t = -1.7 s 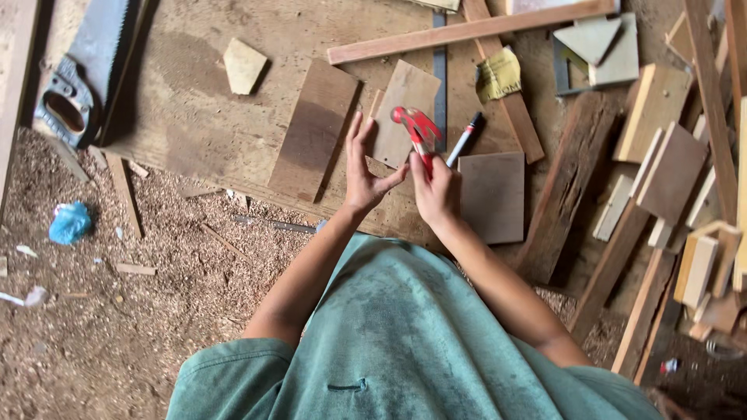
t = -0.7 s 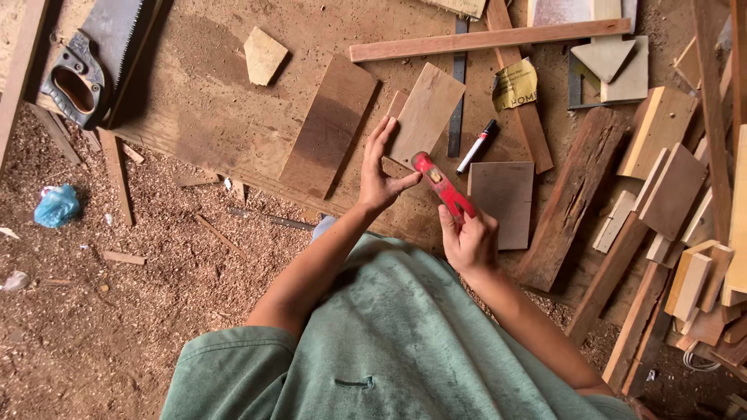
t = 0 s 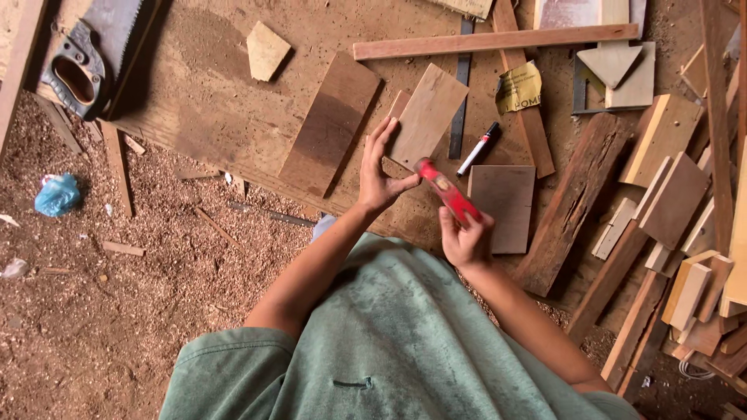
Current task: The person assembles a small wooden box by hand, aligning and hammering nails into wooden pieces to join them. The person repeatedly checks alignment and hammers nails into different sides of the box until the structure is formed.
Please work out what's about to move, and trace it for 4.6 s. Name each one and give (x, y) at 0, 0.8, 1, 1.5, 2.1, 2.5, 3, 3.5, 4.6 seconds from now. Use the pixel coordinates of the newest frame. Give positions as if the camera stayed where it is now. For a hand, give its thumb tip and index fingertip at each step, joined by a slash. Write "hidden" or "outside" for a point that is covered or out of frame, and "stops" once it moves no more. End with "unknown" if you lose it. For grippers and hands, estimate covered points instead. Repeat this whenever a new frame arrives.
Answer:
red claw hammer: (449, 195) (430, 183) (430, 188) (446, 181) (434, 183) (458, 191) (432, 179) (434, 175) (459, 175)
right hand: (444, 206)/(445, 193) (432, 200)/(439, 201) (431, 202)/(437, 194) (443, 198)/(446, 191) (436, 200)/(447, 204) (453, 204)/(455, 199) (434, 194)/(440, 185) (432, 191)/(438, 202) (453, 189)/(455, 181)

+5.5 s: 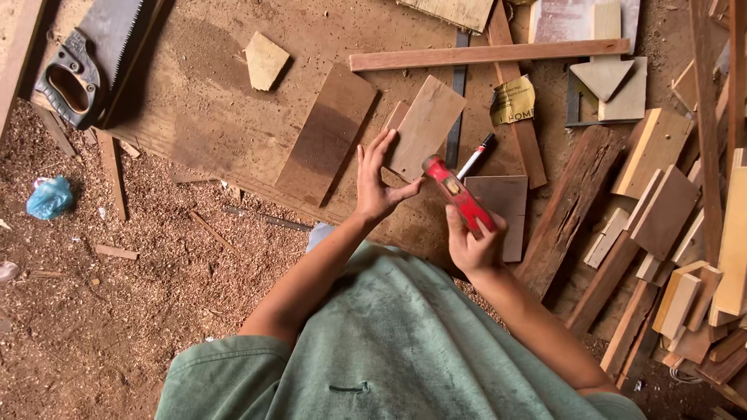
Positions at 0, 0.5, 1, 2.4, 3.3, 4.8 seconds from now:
red claw hammer: (460, 196) (448, 177) (430, 187) (434, 186) (426, 192) (425, 188)
right hand: (451, 204)/(452, 195) (444, 196)/(447, 187) (431, 201)/(436, 180) (432, 200)/(443, 210) (428, 202)/(437, 189) (427, 202)/(437, 200)

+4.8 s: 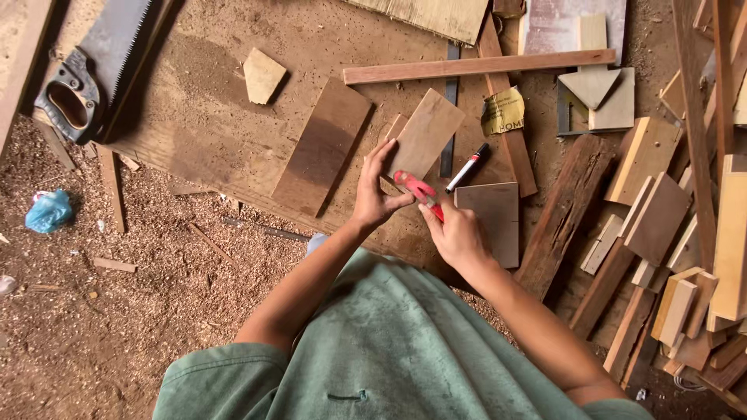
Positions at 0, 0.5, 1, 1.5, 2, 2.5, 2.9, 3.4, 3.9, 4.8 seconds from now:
red claw hammer: (421, 192) (449, 199) (415, 190) (430, 198) (462, 183) (466, 194) (466, 193) (466, 171) stops
right hand: (424, 207)/(434, 204) (440, 203)/(447, 204) (419, 202)/(431, 203) (429, 209)/(431, 196) (453, 197)/(456, 194) (457, 204)/(460, 219) (453, 202)/(456, 223) (436, 175)/(448, 173) (437, 171)/(452, 165) (439, 170)/(454, 163)

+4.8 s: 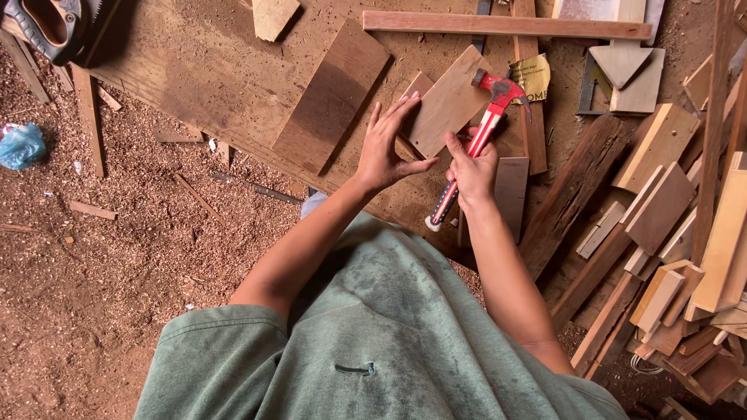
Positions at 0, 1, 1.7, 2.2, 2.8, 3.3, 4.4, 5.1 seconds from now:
red claw hammer: (481, 136) (486, 135) (486, 133) (498, 140) (445, 163) (444, 166) (444, 162) (442, 168)
right hand: (452, 136)/(467, 131) (453, 138)/(469, 131) (448, 142)/(463, 135) (496, 153)/(483, 164) (448, 181)/(458, 180) (446, 184)/(452, 177) (448, 182)/(458, 180) (443, 185)/(449, 173)

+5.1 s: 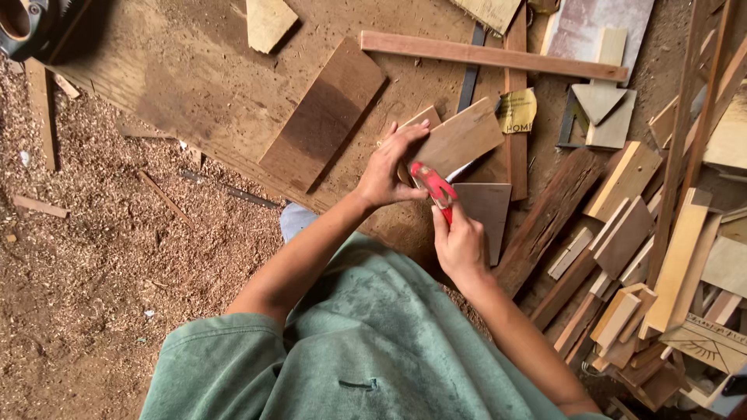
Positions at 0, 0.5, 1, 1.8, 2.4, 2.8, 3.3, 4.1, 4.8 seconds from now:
red claw hammer: (437, 190) (469, 175) (520, 124) (521, 131) (443, 198) (428, 189) (448, 190) (455, 203) (430, 191)
left hand: (432, 192)/(424, 126) (431, 184)/(416, 124) (426, 189)/(412, 134) (423, 195)/(401, 128) (418, 191)/(397, 127) stops
right hand: (437, 207)/(442, 196) (458, 194)/(465, 185) (482, 135)/(510, 121) (489, 136)/(515, 129) (443, 216)/(449, 216) (434, 206)/(442, 205) (447, 210)/(453, 202) (443, 211)/(449, 200) (434, 208)/(441, 209)

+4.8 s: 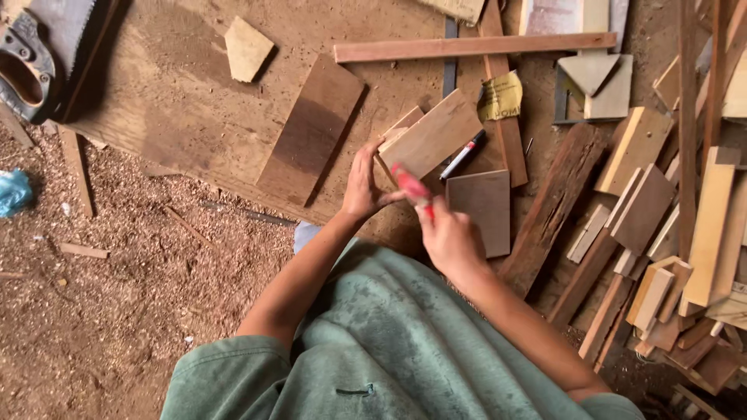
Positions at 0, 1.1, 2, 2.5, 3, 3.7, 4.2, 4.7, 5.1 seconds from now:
red claw hammer: (417, 191) (433, 206) (510, 169) (520, 158) (530, 163) (506, 165) (477, 169) (465, 163) (477, 160)
small wooden box: (428, 136) (427, 143) (446, 163) (449, 172) (438, 155) (415, 128) (408, 136) (407, 139) (406, 147)
left hand: (410, 195)/(381, 139) (407, 199)/(380, 143) (417, 214)/(404, 138) (415, 218)/(401, 142) (397, 200)/(390, 130) (381, 167)/(362, 114) (383, 172)/(362, 112) (387, 176)/(374, 125) (385, 174)/(370, 112)
right hand: (422, 207)/(431, 207) (427, 211)/(434, 214) (481, 165)/(489, 161) (496, 153)/(500, 160) (488, 166)/(500, 163) (474, 164)/(485, 179) (453, 166)/(463, 179) (438, 165)/(454, 180) (449, 161)/(464, 171)

